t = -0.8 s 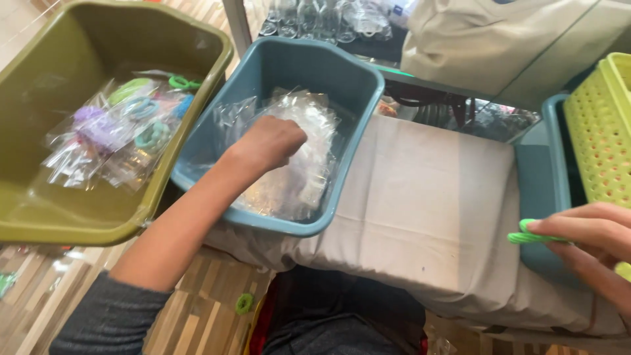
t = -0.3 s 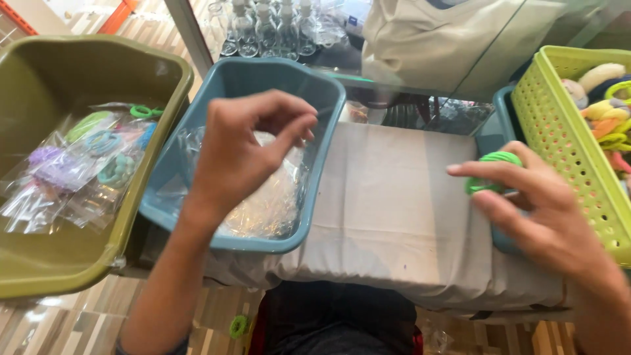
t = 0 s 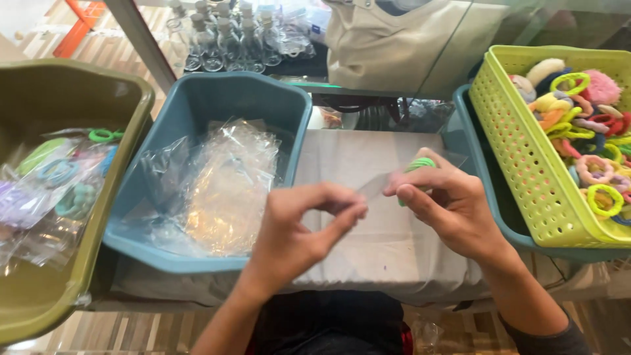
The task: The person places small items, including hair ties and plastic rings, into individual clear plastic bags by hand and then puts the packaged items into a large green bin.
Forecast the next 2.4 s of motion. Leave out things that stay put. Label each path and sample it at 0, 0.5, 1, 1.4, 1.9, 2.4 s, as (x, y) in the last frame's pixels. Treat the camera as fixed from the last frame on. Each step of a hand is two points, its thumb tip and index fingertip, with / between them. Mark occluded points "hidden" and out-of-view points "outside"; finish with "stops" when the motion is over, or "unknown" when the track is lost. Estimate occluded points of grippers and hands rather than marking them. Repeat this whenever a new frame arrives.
bright green hair ties: (418, 174) (422, 195) (433, 190) (419, 194) (417, 207) (469, 252)
small clear plastic bag: (385, 182) (392, 200) (397, 199) (394, 207) (385, 219) (401, 219)
left hand: (358, 210)/(360, 198) (387, 209)/(392, 192) (392, 207)/(396, 193) (396, 229)/(402, 230) (392, 224)/(406, 220) (391, 227)/(387, 216)
right hand: (401, 201)/(394, 184) (401, 223)/(396, 209) (407, 212)/(408, 201) (426, 205)/(407, 213) (421, 207)/(410, 213) (467, 253)/(480, 235)

